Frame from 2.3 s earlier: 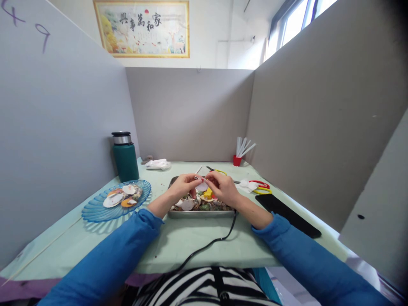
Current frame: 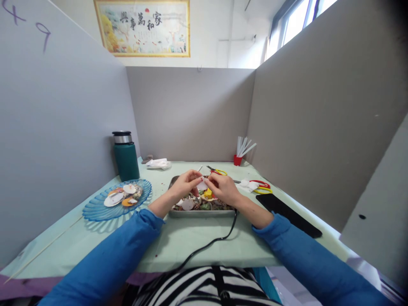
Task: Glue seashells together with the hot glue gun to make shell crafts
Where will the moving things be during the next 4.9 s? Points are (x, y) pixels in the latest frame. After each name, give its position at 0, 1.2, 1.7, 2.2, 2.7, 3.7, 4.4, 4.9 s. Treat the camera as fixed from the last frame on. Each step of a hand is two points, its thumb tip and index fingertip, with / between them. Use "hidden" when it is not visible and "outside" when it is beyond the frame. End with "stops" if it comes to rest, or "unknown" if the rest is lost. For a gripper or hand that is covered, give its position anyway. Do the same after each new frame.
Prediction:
right hand: (206, 182)/(210, 186) (208, 179)/(208, 180) (207, 181)/(206, 182) (209, 177)/(209, 182) (207, 183)/(203, 181) (206, 181)/(206, 184) stops

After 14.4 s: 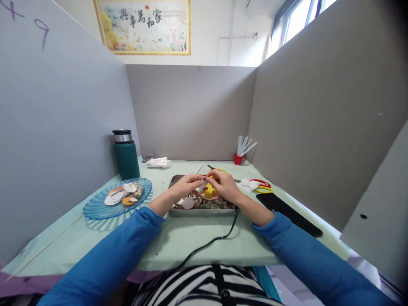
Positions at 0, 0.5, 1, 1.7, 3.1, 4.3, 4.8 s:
left hand: (207, 182)/(210, 181) (204, 176)/(206, 178) (206, 180)/(203, 182) (206, 180)/(203, 182) (204, 183)/(202, 182) (203, 180)/(201, 179) (204, 184)/(202, 183)
right hand: (207, 178)/(207, 178) (206, 179)/(209, 185) (205, 183)/(209, 189) (205, 183)/(209, 188) (204, 183)/(205, 183) (206, 180)/(207, 180) (204, 185)/(205, 184)

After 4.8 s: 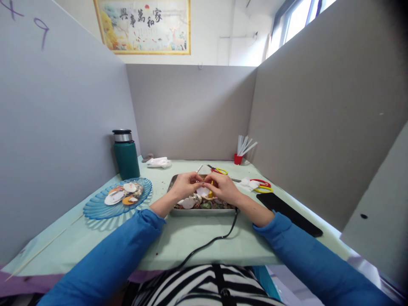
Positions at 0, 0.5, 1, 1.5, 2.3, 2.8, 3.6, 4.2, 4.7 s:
white seashell with red decoration: (203, 191) (201, 186) (202, 187) (201, 188) (200, 186) (201, 186) (203, 181) stops

